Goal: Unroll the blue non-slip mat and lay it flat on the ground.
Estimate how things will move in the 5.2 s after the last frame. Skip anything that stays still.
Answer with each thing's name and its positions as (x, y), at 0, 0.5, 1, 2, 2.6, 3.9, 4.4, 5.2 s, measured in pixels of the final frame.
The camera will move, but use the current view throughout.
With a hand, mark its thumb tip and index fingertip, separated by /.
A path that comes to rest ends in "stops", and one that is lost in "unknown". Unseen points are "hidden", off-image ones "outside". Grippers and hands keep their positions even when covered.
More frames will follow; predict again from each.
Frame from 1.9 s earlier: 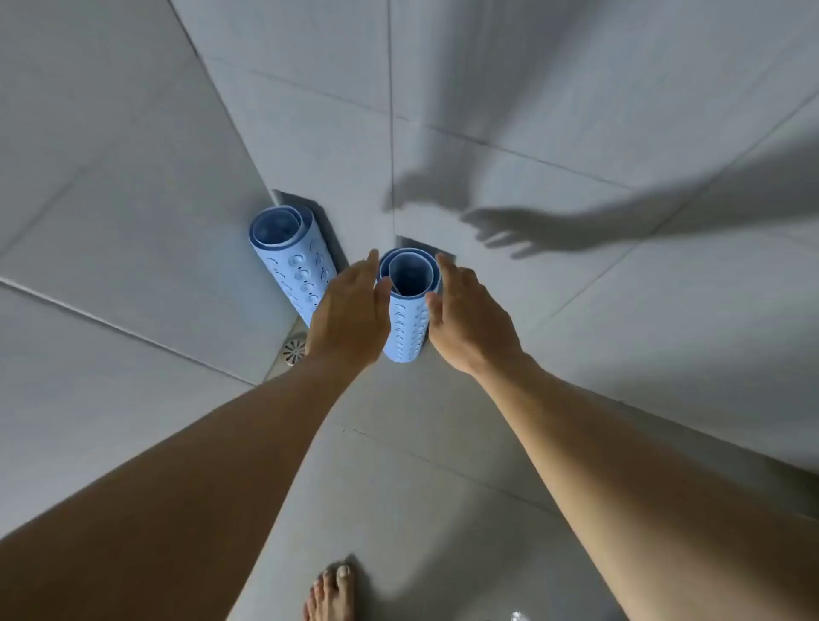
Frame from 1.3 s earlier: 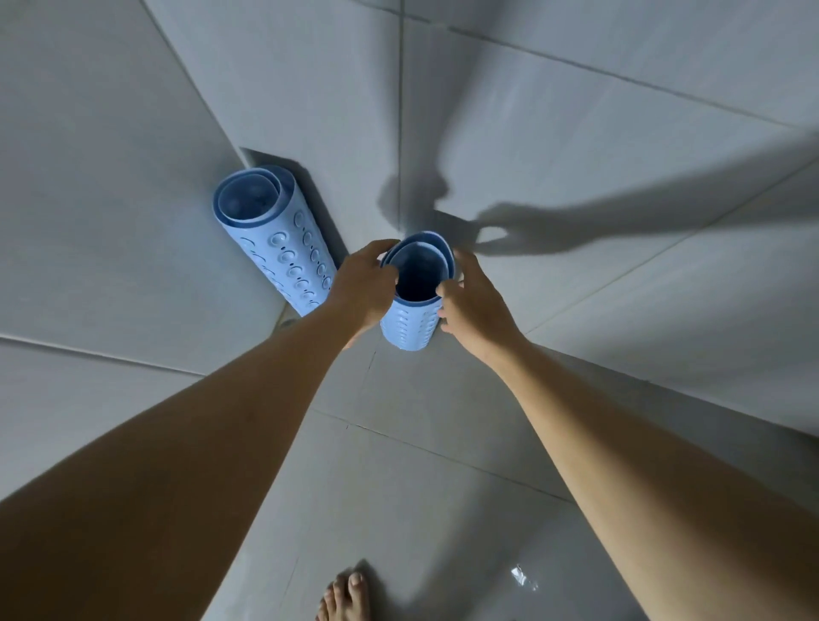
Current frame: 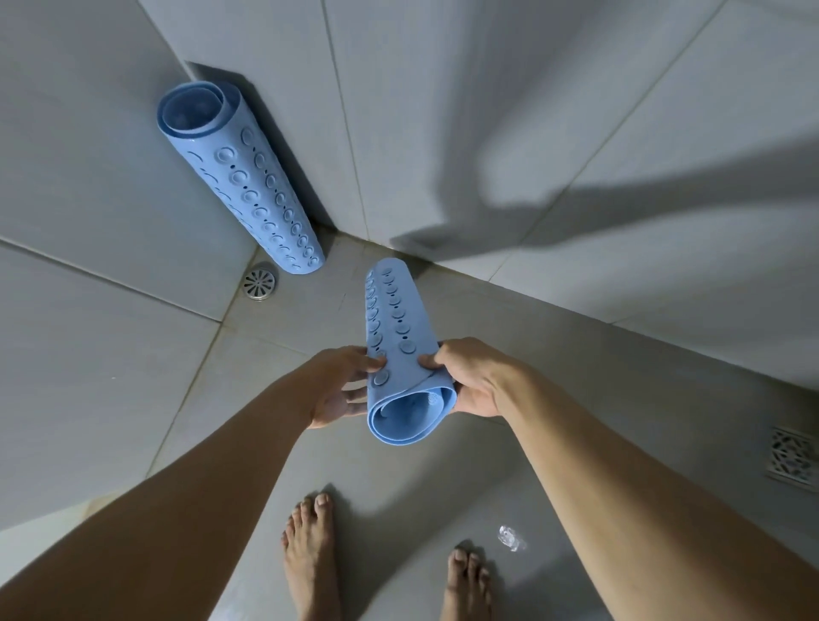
blue non-slip mat: (403, 348) (495, 424) (517, 447) (483, 437) (469, 430) (482, 432) (494, 431) (525, 440)
left hand: (387, 368)/(386, 360) (475, 473)/(475, 429) (491, 499)/(505, 461) (448, 460)/(444, 413) (460, 440)/(453, 409) (475, 450)/(469, 417) (514, 466)/(496, 424) (546, 480)/(522, 439)
right hand: (422, 367)/(411, 364) (517, 491)/(500, 463) (522, 512)/(528, 475) (492, 480)/(493, 440) (477, 479)/(504, 436) (525, 478)/(555, 454) (545, 477)/(571, 450) (593, 504)/(611, 479)

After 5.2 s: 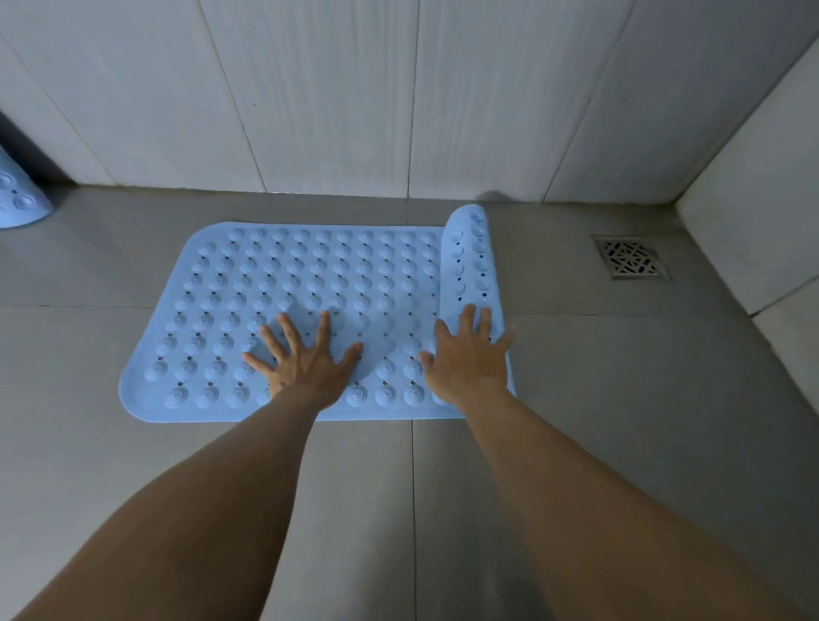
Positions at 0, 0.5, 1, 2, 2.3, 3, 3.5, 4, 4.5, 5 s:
blue non-slip mat: (335, 318) (339, 319) (348, 319) (372, 322) (370, 314) stops
left hand: (360, 341)/(322, 309) (412, 345)/(380, 312) (468, 354)/(453, 317) (435, 362)/(394, 323) (435, 364)/(394, 322) (274, 265)/(263, 248) (258, 262)/(247, 232) (263, 260)/(253, 229) (270, 259)/(262, 229) (428, 264)/(414, 235)
right hand: (427, 347)/(443, 316) (474, 356)/(499, 309) (493, 360)/(516, 323) (480, 386)/(513, 340) (478, 386)/(513, 338) (349, 291)/(376, 262) (274, 263)/(293, 232) (277, 258)/(299, 230) (326, 249)/(330, 230) (465, 270)/(492, 240)

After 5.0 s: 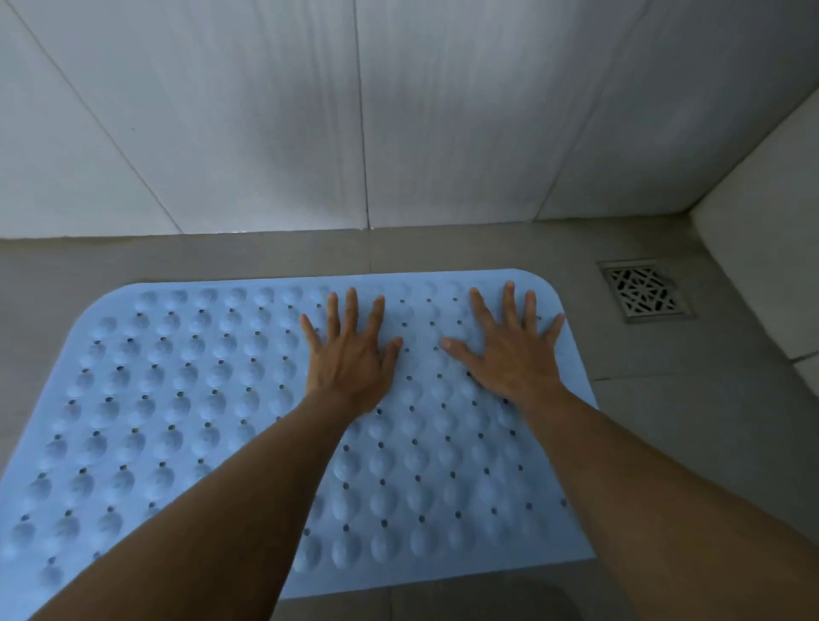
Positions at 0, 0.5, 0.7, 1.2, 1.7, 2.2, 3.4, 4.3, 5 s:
left hand: (396, 335)/(375, 292) (419, 330)/(383, 289) (417, 328)/(374, 289) (397, 329)/(365, 292) (150, 462)/(132, 407) (140, 470)/(113, 413) (432, 454)/(402, 395) (430, 443)/(395, 388) outside
right hand: (445, 336)/(476, 288) (461, 326)/(481, 289) (462, 326)/(480, 289) (461, 334)/(488, 295) (227, 455)/(264, 389) (187, 472)/(227, 400) (470, 460)/(507, 390) (473, 452)/(501, 389) (60, 318)/(106, 248)

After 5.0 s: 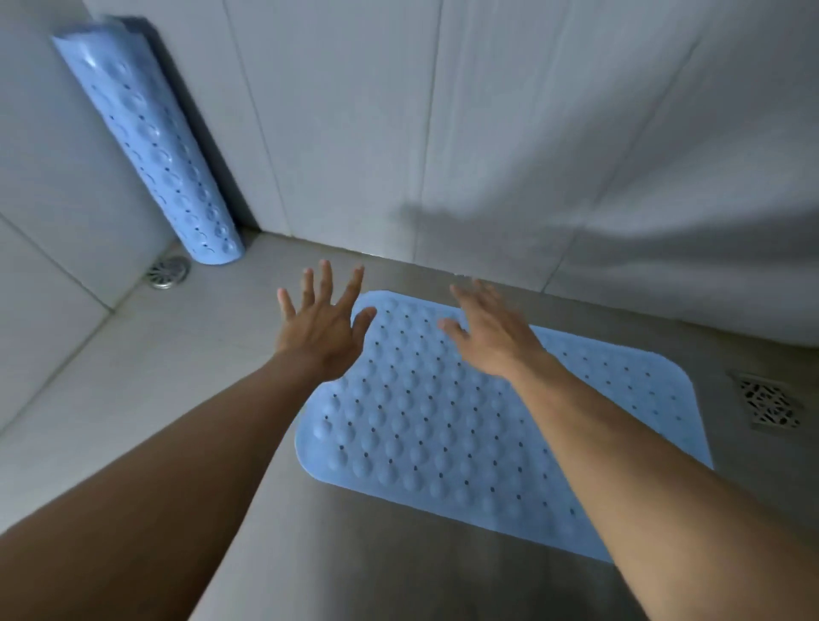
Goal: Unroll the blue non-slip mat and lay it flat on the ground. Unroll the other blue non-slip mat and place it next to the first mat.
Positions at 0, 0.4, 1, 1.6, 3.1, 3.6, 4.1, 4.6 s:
blue non-slip mat: (154, 143) (154, 143) (165, 156) (167, 161) (219, 224) (317, 289) (312, 421) (378, 584)
left hand: (371, 304)/(356, 262) (166, 167)/(147, 133) (149, 171)/(107, 133) (132, 167)/(131, 133) (168, 240)/(176, 185) (315, 373)/(335, 283) (277, 526)/(312, 428) outside/(367, 568)
right hand: (443, 316)/(456, 283) (286, 188)/(299, 142) (156, 134)/(161, 92) (161, 129)/(145, 115) (208, 233)/(227, 228) (376, 375)/(357, 315) (338, 470)/(340, 447) outside/(397, 576)

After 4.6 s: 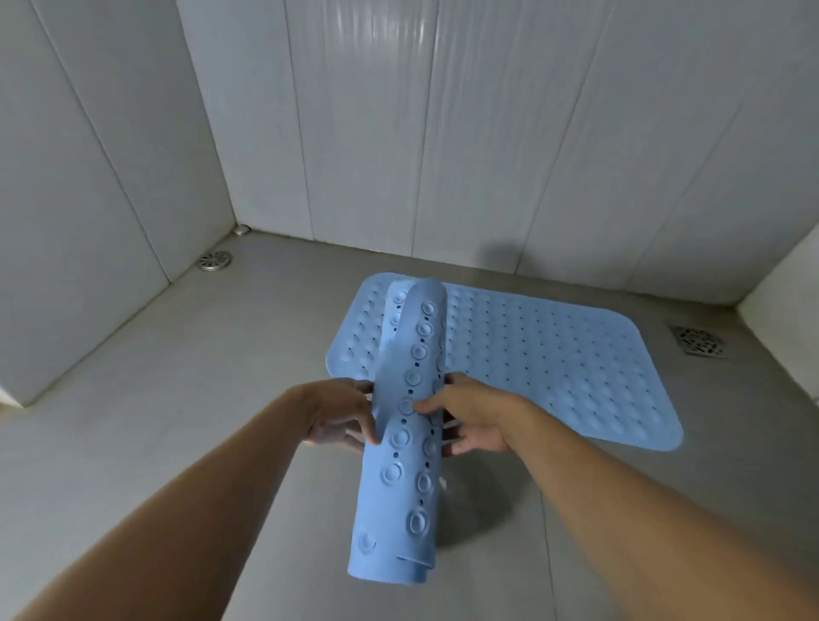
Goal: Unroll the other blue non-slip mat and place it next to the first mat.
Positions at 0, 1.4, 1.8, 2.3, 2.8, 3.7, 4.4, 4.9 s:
blue non-slip mat: (403, 429) (449, 567) (463, 574) (474, 575) (491, 576) (517, 575) (536, 577) (544, 585)
left hand: (370, 448)/(396, 400) (442, 540)/(422, 478) (449, 498)/(431, 445) (480, 529)/(448, 444) (480, 528)/(462, 456) (461, 516)/(456, 452) (449, 512)/(444, 447) (480, 533)/(445, 447)
right hand: (410, 413)/(420, 392) (473, 539)/(481, 498) (498, 537)/(537, 479) (474, 602)/(517, 528) (518, 599)/(555, 533) (538, 588)/(553, 533) (555, 590)/(577, 534) (556, 600)/(591, 544)

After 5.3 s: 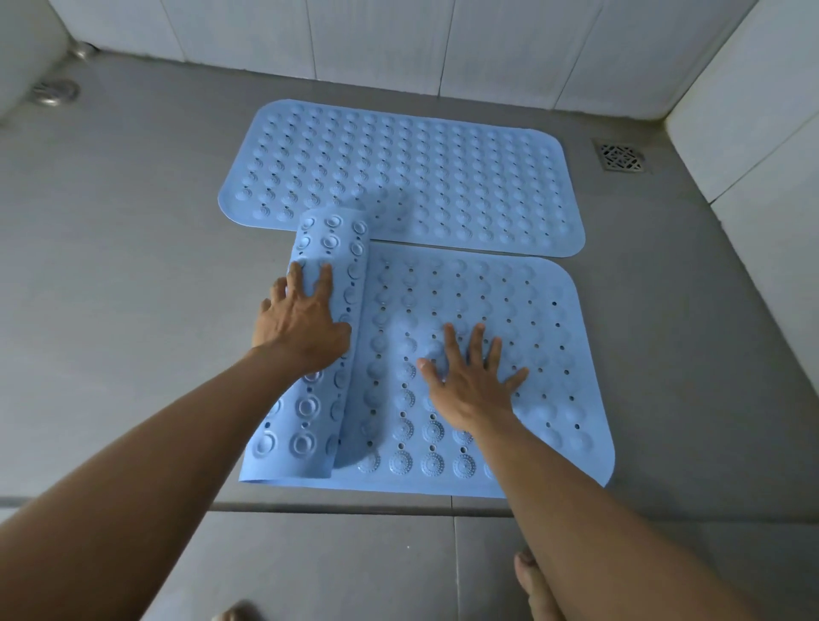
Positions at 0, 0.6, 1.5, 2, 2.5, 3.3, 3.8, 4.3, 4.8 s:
blue non-slip mat: (429, 359) (432, 357) (425, 360) (416, 356) (404, 358) (409, 358) stops
left hand: (342, 321)/(324, 260) (309, 340)/(303, 285) (254, 326)/(264, 277) (233, 329)/(222, 292) (267, 335)/(241, 293) (259, 315)/(235, 282) (257, 267)/(238, 271) (270, 271)/(266, 239) (274, 265)/(269, 236)
right hand: (422, 357)/(450, 324) (437, 352)/(453, 317) (356, 351)/(384, 315) (375, 357)/(409, 314) (471, 352)/(518, 331) (467, 339)/(516, 322) (301, 275)/(320, 238) (305, 274)/(320, 243) (308, 271)/(320, 241)

